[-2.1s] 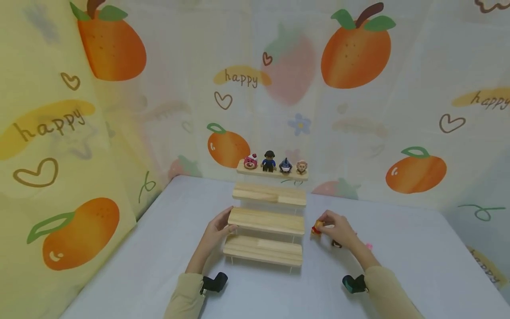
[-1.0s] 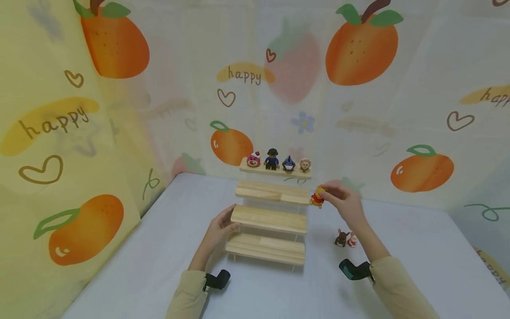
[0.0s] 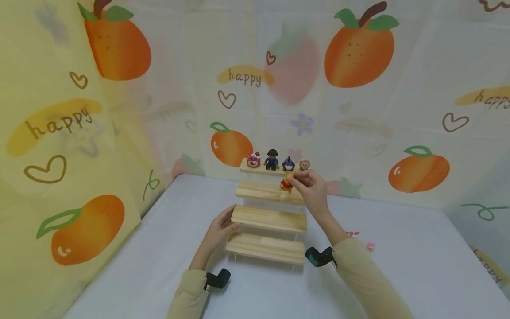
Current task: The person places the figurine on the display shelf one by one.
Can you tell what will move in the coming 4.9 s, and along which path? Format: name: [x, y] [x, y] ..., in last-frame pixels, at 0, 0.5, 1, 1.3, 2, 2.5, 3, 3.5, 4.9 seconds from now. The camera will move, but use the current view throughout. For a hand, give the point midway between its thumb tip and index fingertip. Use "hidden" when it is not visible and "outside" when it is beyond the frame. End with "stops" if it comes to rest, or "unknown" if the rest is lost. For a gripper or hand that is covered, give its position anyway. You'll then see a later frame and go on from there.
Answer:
yellow Winnie the Pooh figurine: [286, 183] [270, 180] [255, 182] [251, 183] stops
right hand: [285, 177] [268, 174] [252, 175] [249, 176] [244, 178] [244, 177] [251, 182] [265, 192] [328, 206]

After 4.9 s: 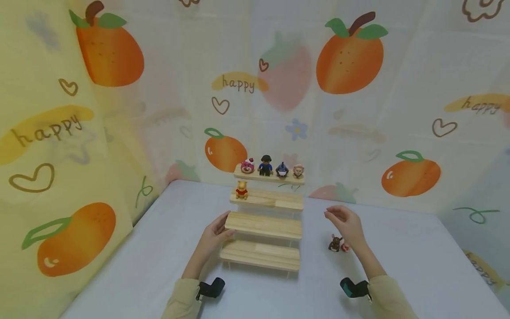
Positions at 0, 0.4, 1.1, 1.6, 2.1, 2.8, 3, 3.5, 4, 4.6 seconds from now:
brown reindeer figurine: [335, 244] [335, 244] [335, 244] [336, 230] [335, 219] [320, 210] [314, 208] [298, 199] [286, 194] [271, 197]
right hand: [322, 211] [331, 223] [330, 241] [331, 226] [332, 214] [319, 204] [312, 202] [296, 194] [282, 187] [271, 188]

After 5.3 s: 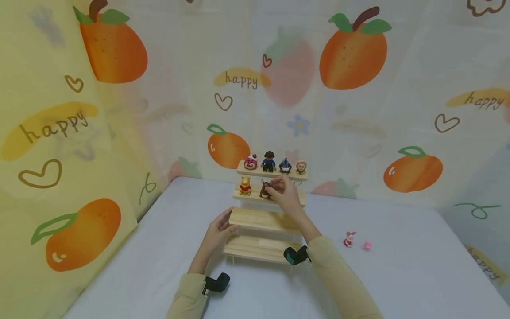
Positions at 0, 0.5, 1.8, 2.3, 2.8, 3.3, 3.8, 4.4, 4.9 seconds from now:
pink Piglet figurine: [349, 239] [349, 239] [349, 239] [349, 239] [349, 239] [349, 239] [349, 239] [347, 238] [340, 227]
right hand: [264, 184] [261, 183] [286, 202] [317, 210] [334, 214] [341, 221] [343, 228] [341, 234] [334, 220]

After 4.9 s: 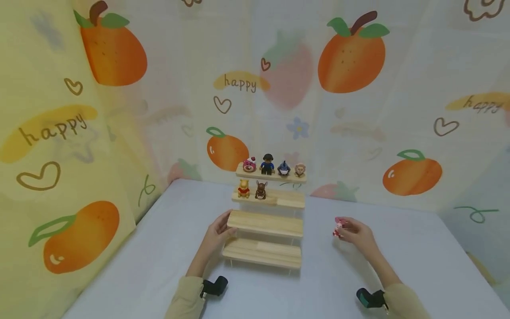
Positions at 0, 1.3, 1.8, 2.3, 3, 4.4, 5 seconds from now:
pink Piglet figurine: [338, 229] [305, 199] [288, 196] [283, 194] [278, 192] stops
right hand: [332, 222] [304, 193] [287, 189] [279, 189] [273, 189] [359, 222] [360, 238]

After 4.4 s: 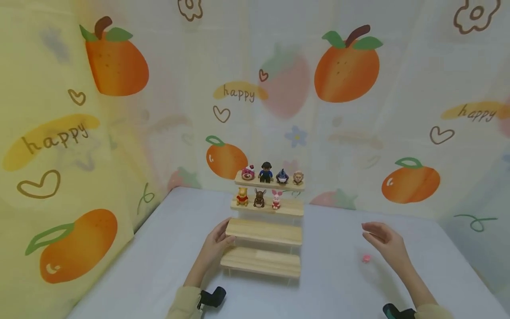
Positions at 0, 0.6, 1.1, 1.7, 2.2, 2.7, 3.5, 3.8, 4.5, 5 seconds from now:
tiny pink figurine: [366, 259] [366, 259] [366, 256] [364, 255] [357, 236] [346, 223] [319, 203] [310, 201] [295, 201] [292, 202]
right hand: [359, 229] [359, 246] [358, 254] [357, 250] [351, 233] [342, 220] [316, 201] [307, 198] [292, 197] [288, 199]

